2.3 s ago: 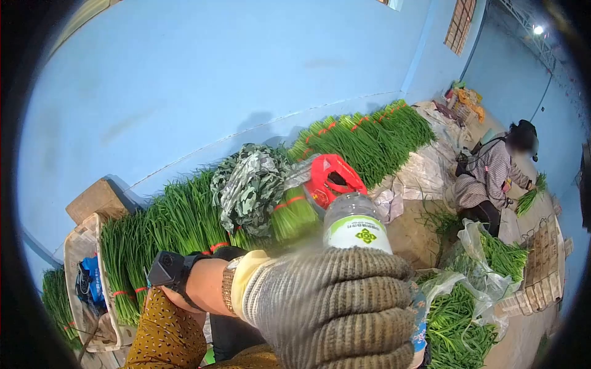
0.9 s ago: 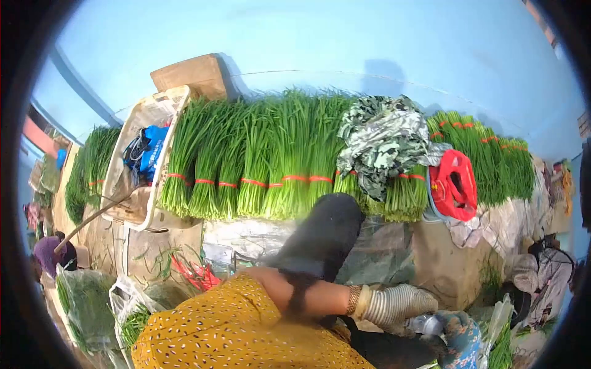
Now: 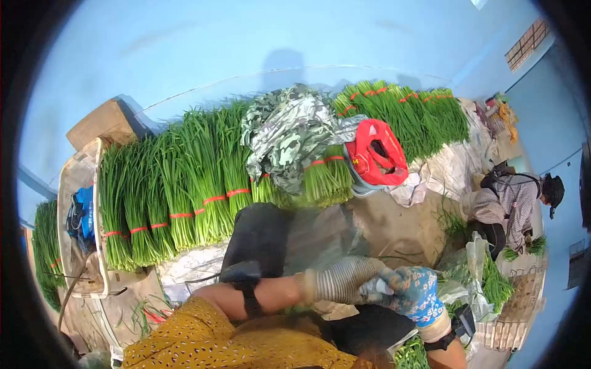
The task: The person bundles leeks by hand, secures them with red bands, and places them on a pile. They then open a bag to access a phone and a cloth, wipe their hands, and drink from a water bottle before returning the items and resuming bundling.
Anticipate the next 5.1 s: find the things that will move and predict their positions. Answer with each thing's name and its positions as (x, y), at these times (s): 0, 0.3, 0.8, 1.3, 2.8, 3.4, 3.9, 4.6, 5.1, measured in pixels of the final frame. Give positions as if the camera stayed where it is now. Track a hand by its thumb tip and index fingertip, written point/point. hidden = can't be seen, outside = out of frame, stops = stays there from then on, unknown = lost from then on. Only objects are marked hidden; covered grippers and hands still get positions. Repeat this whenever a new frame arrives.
clear plastic water bottle: (377, 288) (382, 266) (411, 164) (384, 148) hidden hidden hidden hidden hidden
green camouflage cloth: (289, 135) (289, 135) (289, 135) (297, 133) (384, 144) (377, 158) (393, 140) (380, 143) (381, 157)
left hand: (380, 298)/(391, 279) (383, 272)/(388, 251) (335, 155)/(325, 115) (293, 144)/(277, 110) (376, 160)/(362, 139) (357, 174)/(356, 172) (359, 179)/(355, 174) (338, 117)/(327, 109) (364, 154)/(369, 146)
right hand: (375, 298)/(381, 272) (377, 259)/(389, 252) (432, 156)/(438, 155) (393, 151)/(397, 153) (389, 172)/(390, 167) (408, 140)/(412, 138) (419, 133)/(419, 124) (409, 182)/(412, 176) (379, 177)/(384, 165)

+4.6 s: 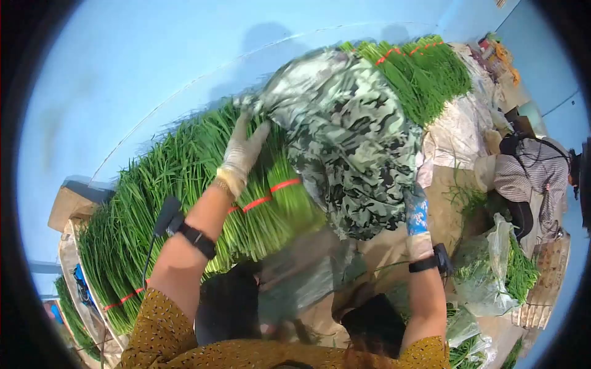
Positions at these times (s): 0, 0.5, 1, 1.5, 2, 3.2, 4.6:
green camouflage cloth: (349, 143) (358, 157) (353, 146) stops
left hand: (268, 129)/(255, 118) (334, 157)/(341, 142) (278, 197)/(275, 177) (191, 219)/(183, 202) unknown
right hand: (404, 191)/(407, 179) (356, 195)/(361, 174) (371, 188)/(373, 175) (252, 218)/(237, 204) (192, 167)/(186, 164) (201, 77)/(205, 72) (204, 232)/(205, 203)

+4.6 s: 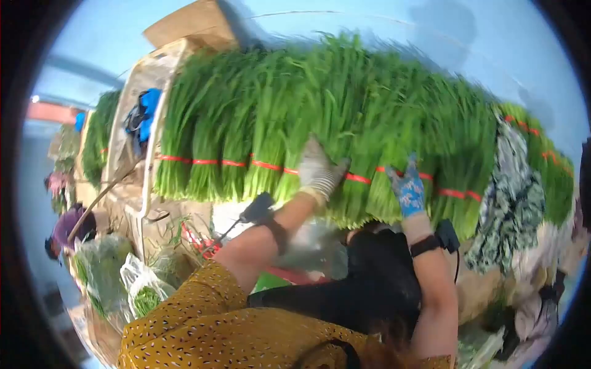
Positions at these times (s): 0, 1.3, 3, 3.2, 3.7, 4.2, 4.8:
left hand: (347, 163)/(310, 136) (344, 149)/(321, 120) (492, 324)/(499, 310) outside outside outside outside
right hand: (387, 171)/(411, 150) (431, 252)/(446, 232) outside outside outside outside unknown

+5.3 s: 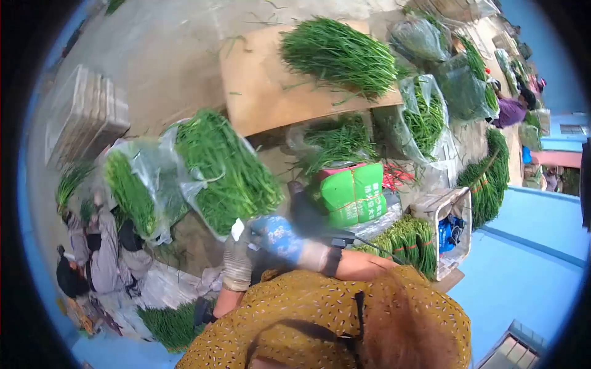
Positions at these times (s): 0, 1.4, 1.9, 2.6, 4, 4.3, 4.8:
white tissue: (240, 231) (157, 272) (183, 293) (218, 317) (263, 326) (261, 325) (264, 334)
left hand: (249, 229)/(254, 223) (142, 276)/(149, 268) (140, 260)/(144, 254) (152, 261)/(160, 256) (274, 335)/(277, 332) (258, 338)/(263, 326) (250, 354)/(252, 347)
right hand: (251, 238)/(249, 229) (156, 277)/(155, 268) (240, 325)/(240, 322) (211, 335)/(212, 329) (265, 334)/(281, 325) (268, 339)/(272, 335) (266, 347)/(269, 342)

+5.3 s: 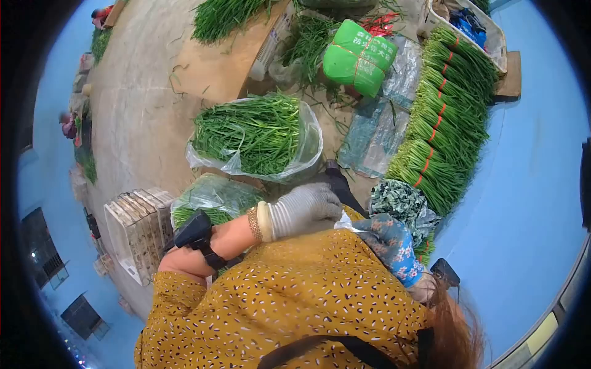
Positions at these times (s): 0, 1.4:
left hand: (333, 224)/(338, 213) (330, 229)/(335, 226)
right hand: (363, 235)/(360, 226) (377, 247)/(369, 236)

